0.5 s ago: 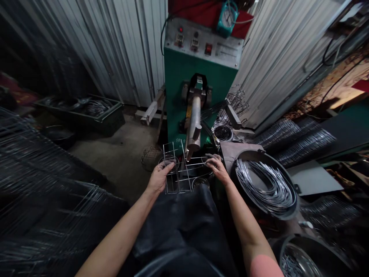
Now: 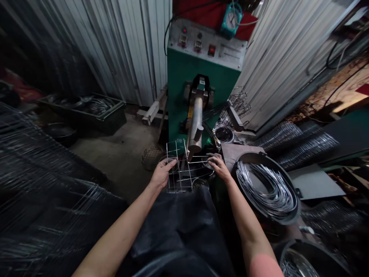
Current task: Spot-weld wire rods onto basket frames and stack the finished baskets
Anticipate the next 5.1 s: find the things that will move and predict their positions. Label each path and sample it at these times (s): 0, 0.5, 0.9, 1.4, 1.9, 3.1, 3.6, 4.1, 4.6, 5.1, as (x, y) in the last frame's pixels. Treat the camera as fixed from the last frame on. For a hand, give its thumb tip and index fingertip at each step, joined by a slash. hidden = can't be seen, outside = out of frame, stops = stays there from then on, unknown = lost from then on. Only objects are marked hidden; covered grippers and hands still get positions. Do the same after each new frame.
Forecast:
wire basket frame with curved rods: (180, 166) (180, 168) (180, 166) (164, 197) (135, 233) (169, 236) (171, 212) (173, 211) (172, 211) (183, 183)
left hand: (178, 161)/(176, 159) (179, 159)/(177, 158) (178, 159)/(178, 158) (158, 193)/(159, 187) (103, 233)/(108, 230) (147, 209)/(164, 212) (151, 223)/(156, 212) (169, 215)/(165, 219) (169, 211)/(165, 213) (180, 181)/(176, 183)
right hand: (209, 161)/(206, 162) (209, 160)/(206, 161) (209, 161)/(206, 163) (204, 187)/(201, 187) (224, 204)/(226, 185) (198, 270)/(194, 265) (185, 223)/(186, 230) (194, 203)/(194, 194) (191, 193)/(189, 192) (196, 168)/(200, 170)

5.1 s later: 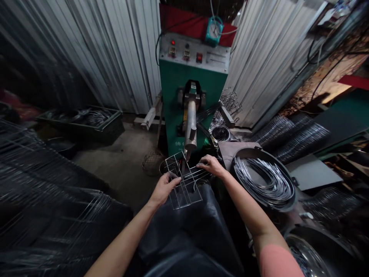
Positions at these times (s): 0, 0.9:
left hand: (181, 178)/(177, 180) (180, 168)/(177, 170)
right hand: (195, 165)/(199, 167) (192, 158)/(195, 159)

